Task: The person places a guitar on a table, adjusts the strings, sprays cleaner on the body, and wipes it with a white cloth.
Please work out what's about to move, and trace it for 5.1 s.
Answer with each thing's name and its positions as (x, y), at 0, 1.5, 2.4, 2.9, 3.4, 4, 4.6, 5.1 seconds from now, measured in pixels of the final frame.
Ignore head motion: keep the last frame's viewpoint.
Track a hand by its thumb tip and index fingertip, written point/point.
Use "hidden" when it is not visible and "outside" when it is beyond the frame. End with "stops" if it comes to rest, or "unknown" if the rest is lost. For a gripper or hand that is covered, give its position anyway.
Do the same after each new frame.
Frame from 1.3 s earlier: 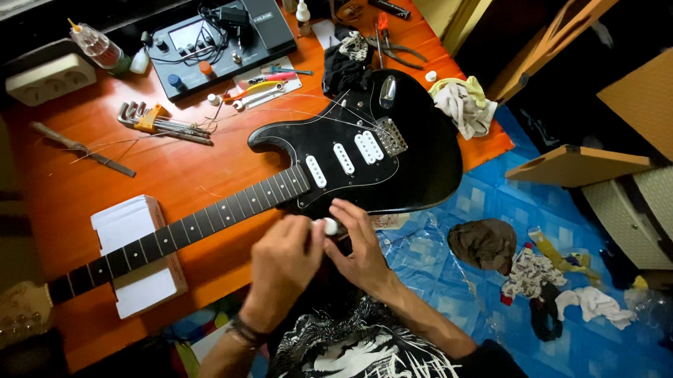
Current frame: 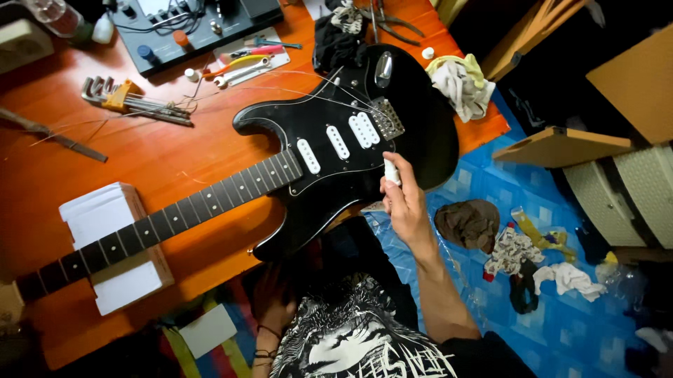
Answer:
small spray bottle with white top: (392, 173) (374, 180) (505, 185) (501, 133) (475, 75) (501, 89) (470, 95) (445, 81)
black cloth with white print: (339, 36) (339, 36) (339, 36) (339, 36) (339, 36) (339, 36) (347, 27) (318, 15)
left hand: (294, 287)/(293, 271) (292, 289)/(292, 270) (293, 284)/(296, 274) (293, 283)/(292, 271) (291, 285)/(292, 275) (316, 297)/(320, 299) (347, 54)/(359, 27) (294, 34)/(303, 17)
right hand: (388, 180)/(383, 158) (365, 180)/(363, 161) (498, 174)/(501, 162) (492, 125)/(496, 109) (465, 68)/(467, 55) (492, 85)/(495, 65) (461, 96)/(457, 79) (435, 81)/(430, 62)

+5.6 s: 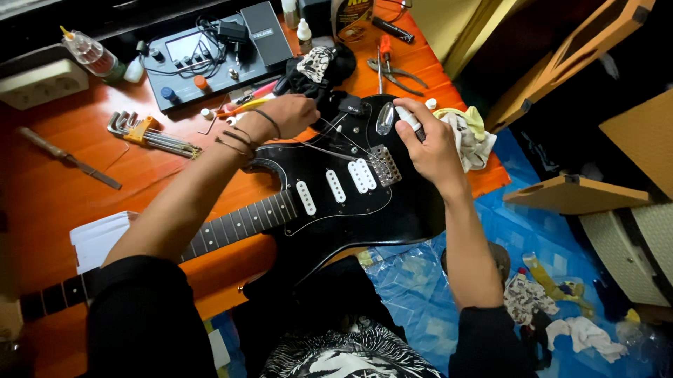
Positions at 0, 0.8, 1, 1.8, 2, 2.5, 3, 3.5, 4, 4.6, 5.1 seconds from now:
small spray bottle with white top: (410, 122) (392, 100) (383, 92) (373, 93) (371, 92) (371, 59) (262, 98) (258, 113) (263, 111) stops
yellow cloth: (469, 120) (469, 120) (469, 120) (469, 120) (469, 120) (469, 120) (469, 120) (469, 120) (469, 120) (496, 81) (455, 204)
loose guitar strings: (313, 139) (309, 135) (306, 141) (299, 153) (299, 153) (301, 145) (286, 148) (294, 144) (291, 139) (296, 146) (298, 147)
left hand: (318, 117)/(307, 121) (308, 121)/(308, 130) (300, 132)/(296, 141) (295, 139)/(288, 148) (294, 140)/(287, 148) (290, 132)/(283, 143) (291, 144)/(281, 155) (285, 155)/(280, 149) (277, 152)/(263, 151) (282, 159)/(268, 149) (280, 150)/(270, 154)
right hand: (397, 123)/(394, 101) (378, 103)/(371, 83) (370, 95)/(363, 80) (360, 98)/(352, 87) (359, 100)/(349, 83) (366, 67)/(356, 33) (259, 109)/(253, 90) (252, 129)/(251, 109) (436, 90)/(434, 79) (529, 73)/(523, 81) (451, 198)/(458, 195)

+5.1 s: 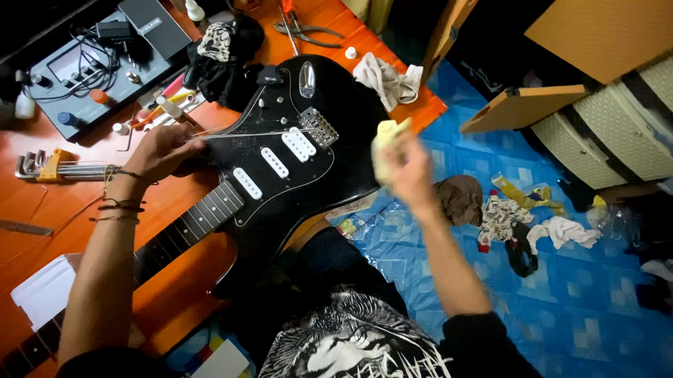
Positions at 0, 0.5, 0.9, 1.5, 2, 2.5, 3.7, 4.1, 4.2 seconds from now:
yellow cloth: (387, 147) (348, 172) (313, 198) (239, 251) (247, 233) (266, 209) (287, 200) (269, 183) (287, 201)
right hand: (388, 143)/(394, 138) (335, 202)/(337, 169) (287, 239)/(296, 198) (237, 301)/(232, 248) (238, 289)/(239, 236) (243, 269)/(255, 210) (259, 241)/(273, 190) (227, 223)/(241, 170) (242, 240)/(253, 186)

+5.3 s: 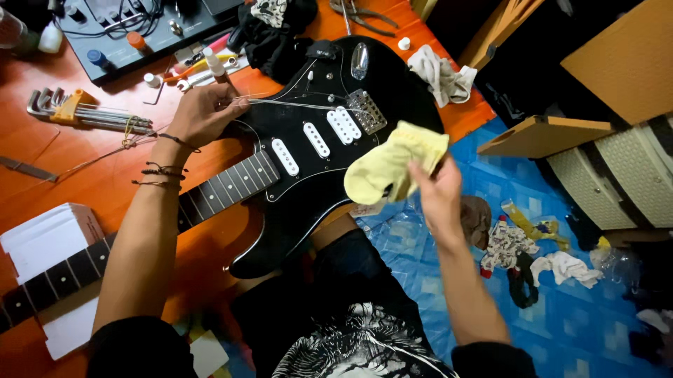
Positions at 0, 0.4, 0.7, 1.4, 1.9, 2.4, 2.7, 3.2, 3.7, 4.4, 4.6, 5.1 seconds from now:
yellow cloth: (394, 164) (394, 169) (378, 176) (338, 172) (287, 114) (277, 125) (261, 120) (290, 105) (307, 113) (278, 127) (295, 145) (421, 116)
loose guitar strings: (256, 101) (256, 101) (256, 100) (255, 99) (253, 93) (244, 88) (240, 84) (242, 87) (243, 85) (244, 81) (240, 85) (242, 86)
left hand: (251, 100)/(242, 107) (252, 103)/(242, 108) (254, 101)/(246, 108) (250, 100)/(243, 105) (244, 91)/(237, 102) (231, 81)/(223, 97) (227, 77)/(220, 94) (229, 79)/(222, 96) (232, 78)/(229, 90) (234, 74)/(234, 88) (229, 75)/(228, 87) (227, 79)/(224, 94)
right hand: (417, 165)/(427, 145) (382, 190)/(379, 178) (341, 221)/(359, 169) (286, 213)/(320, 154) (235, 149)/(257, 103) (209, 150)/(234, 104) (222, 158)/(234, 110) (245, 126)/(289, 85) (252, 135)/(307, 98) (270, 139)/(266, 128) (293, 164)/(277, 151) (414, 131)/(427, 110)

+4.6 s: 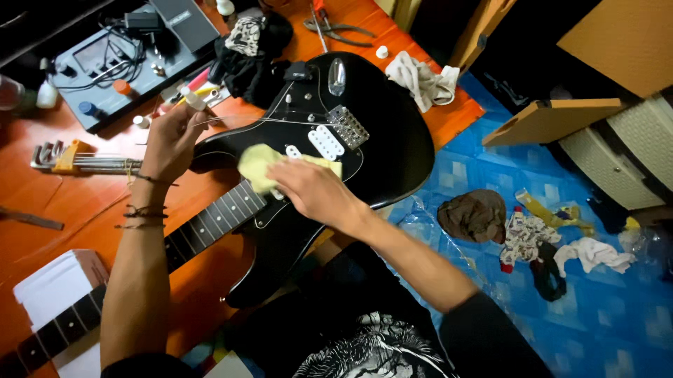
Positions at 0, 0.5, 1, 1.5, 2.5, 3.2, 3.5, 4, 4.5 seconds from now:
yellow cloth: (279, 170) (402, 124) (364, 93) (358, 71) (340, 71) (327, 80) (324, 81) (306, 81) (291, 87)
right hand: (278, 189)/(262, 178) (397, 141)/(409, 117) (360, 106)/(340, 91) (339, 99)/(330, 77) (322, 96)/(312, 85) (310, 103)/(291, 90) (308, 115)/(291, 103) (284, 106)/(271, 90) (273, 100)/(268, 101)

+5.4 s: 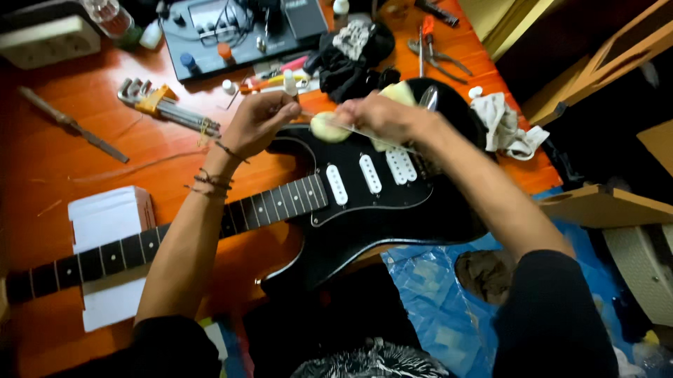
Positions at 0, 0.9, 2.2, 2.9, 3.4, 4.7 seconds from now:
yellow cloth: (363, 118) (366, 185) (363, 234) (341, 247) (383, 236) (482, 216)
right hand: (349, 109)/(338, 134) (323, 178)/(321, 175) (314, 258)/(327, 215) (282, 287)/(309, 222) (342, 265)/(369, 223) (439, 225)/(484, 199)

